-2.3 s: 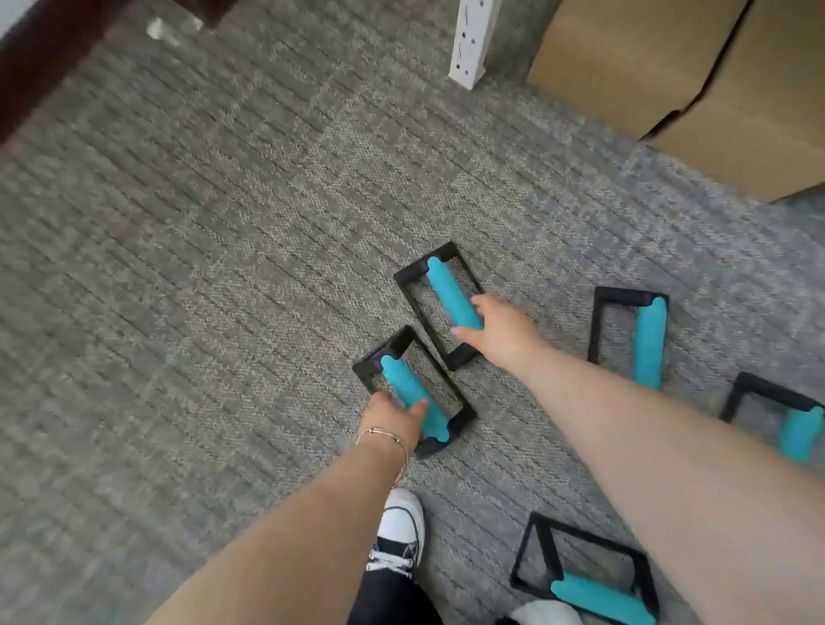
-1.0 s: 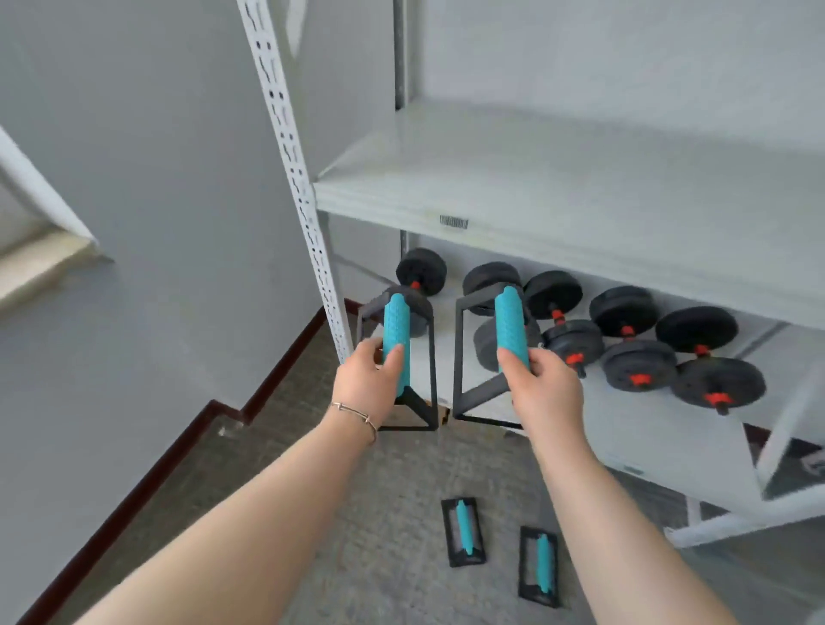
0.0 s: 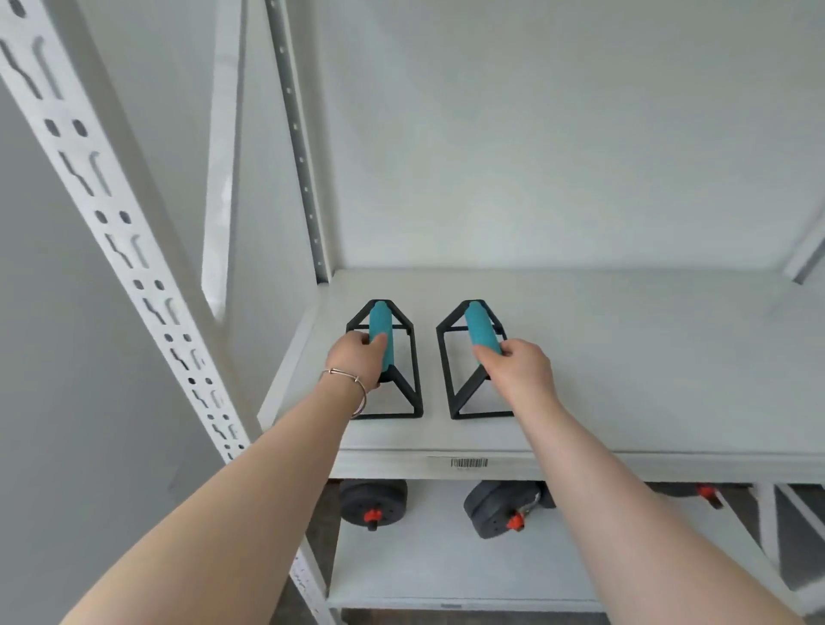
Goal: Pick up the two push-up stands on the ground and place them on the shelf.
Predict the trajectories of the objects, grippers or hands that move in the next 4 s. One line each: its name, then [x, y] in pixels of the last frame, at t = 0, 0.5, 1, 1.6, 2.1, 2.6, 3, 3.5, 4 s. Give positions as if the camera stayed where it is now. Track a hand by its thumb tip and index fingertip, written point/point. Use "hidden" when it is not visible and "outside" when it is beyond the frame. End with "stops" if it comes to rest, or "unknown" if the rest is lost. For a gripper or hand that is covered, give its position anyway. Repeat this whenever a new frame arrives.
left hand: [380, 335]/[382, 351] [375, 334]/[368, 336] [539, 514]/[502, 456] outside outside outside outside outside outside
right hand: [480, 348]/[488, 367] [475, 345]/[483, 354] [624, 520]/[639, 460] outside outside outside outside outside outside

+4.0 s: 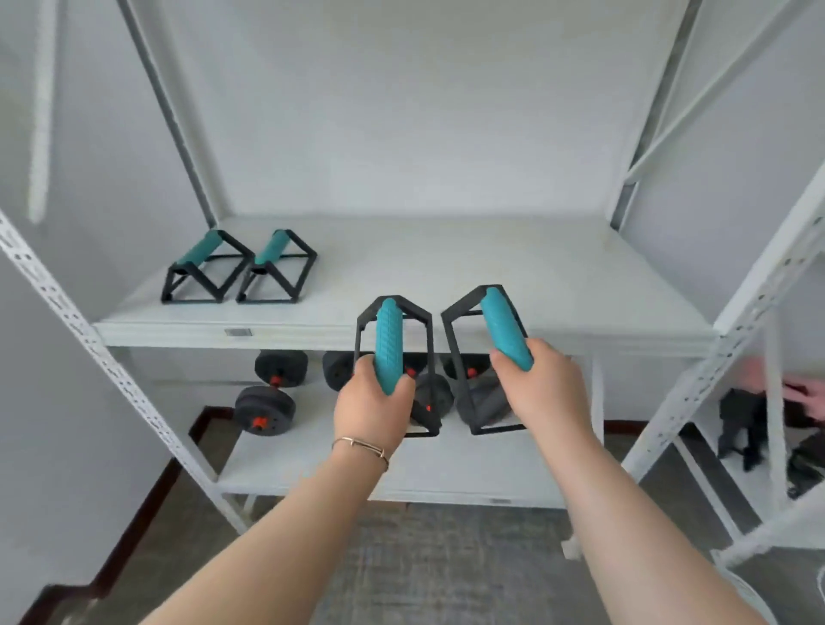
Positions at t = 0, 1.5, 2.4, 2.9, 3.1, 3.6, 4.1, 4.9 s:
black push-up stand with teal grip: [397, 366] [377, 267] stops
black push-up stand with teal grip: [490, 358] [448, 266] stops
left hand: [403, 372]/[386, 364] [396, 300]/[374, 267] outside outside outside outside outside outside
right hand: [498, 347]/[512, 359] [450, 297]/[478, 271] outside outside outside outside outside outside

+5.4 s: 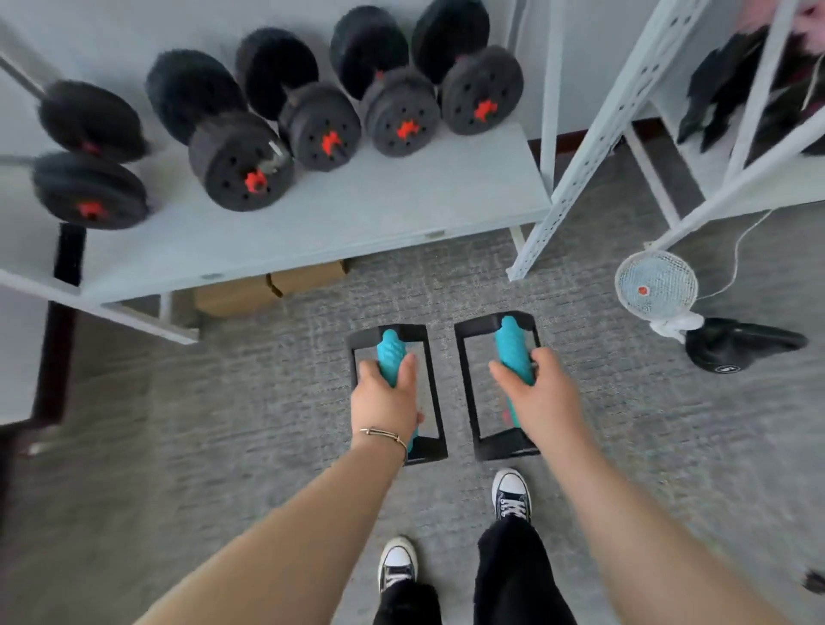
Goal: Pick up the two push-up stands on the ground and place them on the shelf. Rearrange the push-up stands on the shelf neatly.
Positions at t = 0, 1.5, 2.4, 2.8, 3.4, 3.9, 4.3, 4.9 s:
black push-up stand with teal grip: [397, 393] outside outside stops
black push-up stand with teal grip: [501, 384] outside outside stops
left hand: [411, 354]/[399, 374] outside outside outside outside outside outside outside
right hand: [492, 362]/[519, 361] outside outside outside outside outside outside outside

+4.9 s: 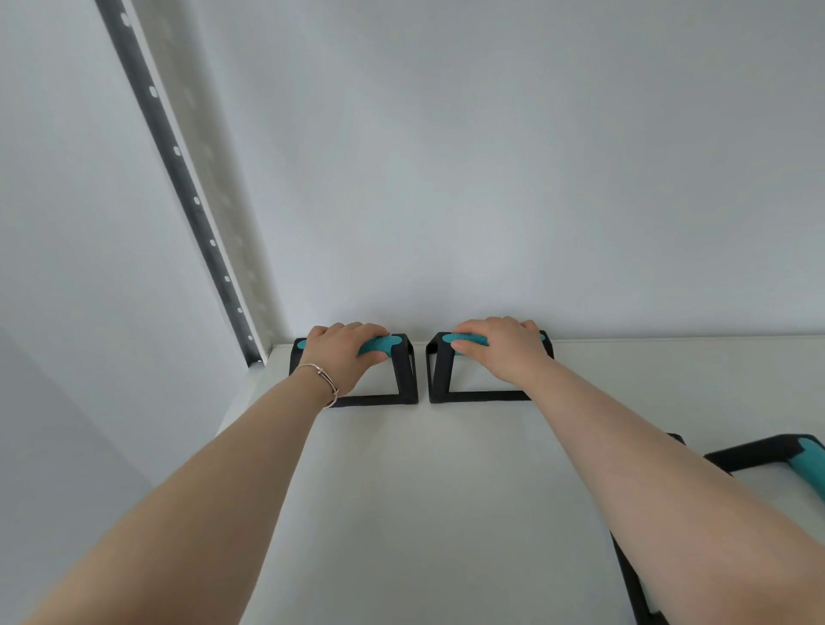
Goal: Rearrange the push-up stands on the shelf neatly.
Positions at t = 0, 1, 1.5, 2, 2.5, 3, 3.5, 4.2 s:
black push-up stand with teal grip: [651, 548] [651, 548] [651, 548] [651, 548] [664, 527] [509, 501] [345, 477] [342, 453]
black push-up stand with teal grip: [780, 474] [780, 474] [780, 474] [780, 474] [803, 529] [705, 498] [539, 459] [524, 455]
left hand: [381, 346]/[385, 332] [380, 342]/[385, 329] [389, 344]/[374, 307] [591, 421]/[549, 359] [725, 505]/[642, 455] [563, 471]/[510, 433] [363, 466]/[379, 426] [377, 430]/[365, 416]
right hand: [455, 337]/[455, 331] [455, 334]/[454, 326] [465, 343]/[487, 309] [678, 416]/[729, 362] [767, 495]/[822, 455] [692, 448]/[735, 445] [514, 443]/[508, 414] [480, 424]/[488, 414]

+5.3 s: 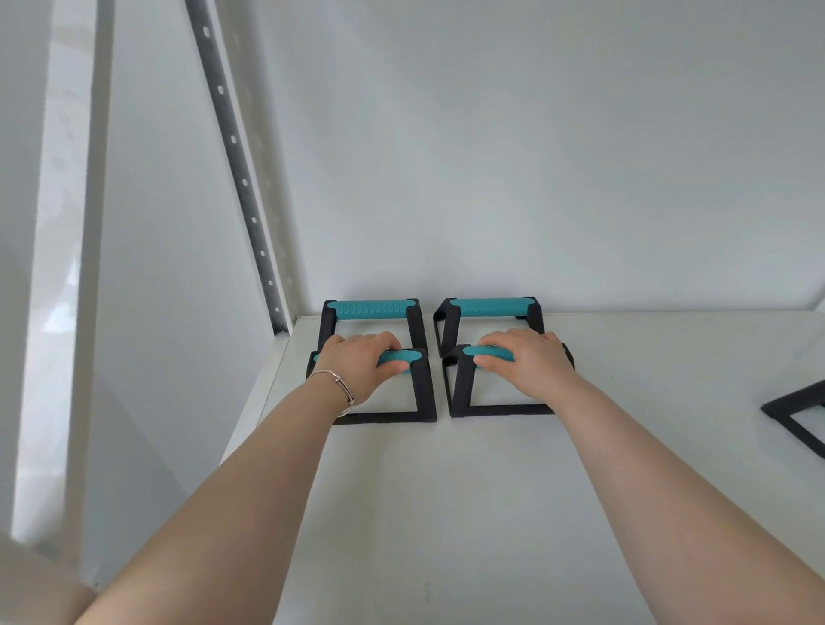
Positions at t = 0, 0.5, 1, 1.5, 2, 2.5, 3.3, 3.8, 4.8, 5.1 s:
black push-up stand with teal grip: [798, 415] [798, 415] [798, 415] [798, 415] [798, 415] [814, 462] [591, 444] [388, 474] [368, 481] [379, 479]
black push-up stand with teal grip: outside outside outside outside outside outside [808, 438] [582, 472] [551, 470] [551, 468]
left hand: [404, 356]/[393, 350] [405, 354]/[394, 350] [406, 358]/[394, 352] [466, 351]/[440, 316] [797, 368]/[734, 332] outside [650, 422]/[632, 405] [415, 458]/[427, 429] [390, 459]/[405, 422] [388, 361]/[371, 330]
right hand: [478, 353]/[481, 347] [480, 351]/[479, 347] [479, 353]/[480, 349] [534, 347]/[550, 313] outside outside [786, 411]/[765, 387] [557, 458]/[539, 416] [507, 442]/[514, 435] [494, 353]/[500, 328]

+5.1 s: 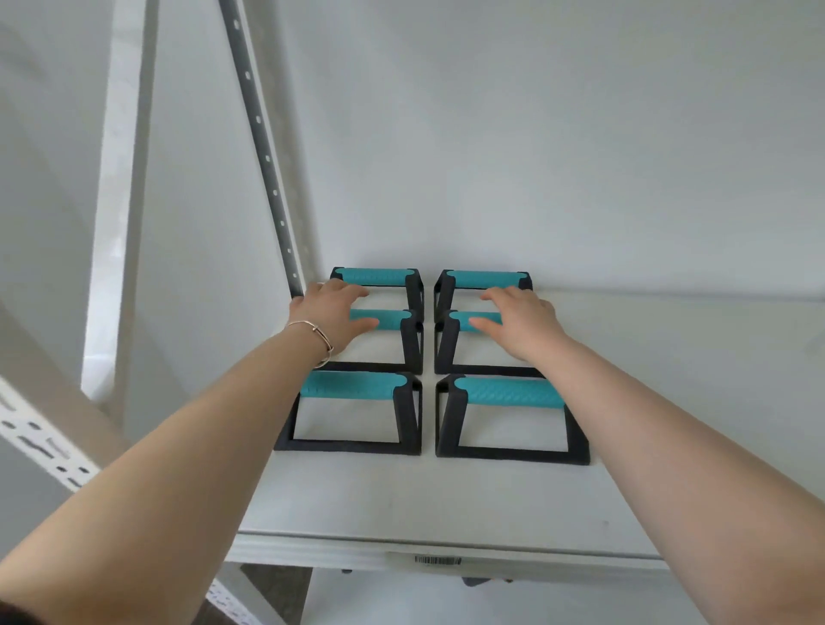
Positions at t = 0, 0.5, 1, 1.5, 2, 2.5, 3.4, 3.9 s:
left hand: [376, 316]/[365, 290] [365, 314]/[365, 304] [365, 313]/[367, 304] [364, 317]/[367, 299] [390, 399]/[388, 372] [389, 394]/[387, 369] stops
right hand: [473, 315]/[483, 295] [480, 322]/[474, 307] [483, 323]/[476, 309] [479, 325]/[476, 305] [464, 393]/[480, 383] [461, 387]/[475, 376] [469, 388]/[480, 377] [469, 386]/[477, 376]

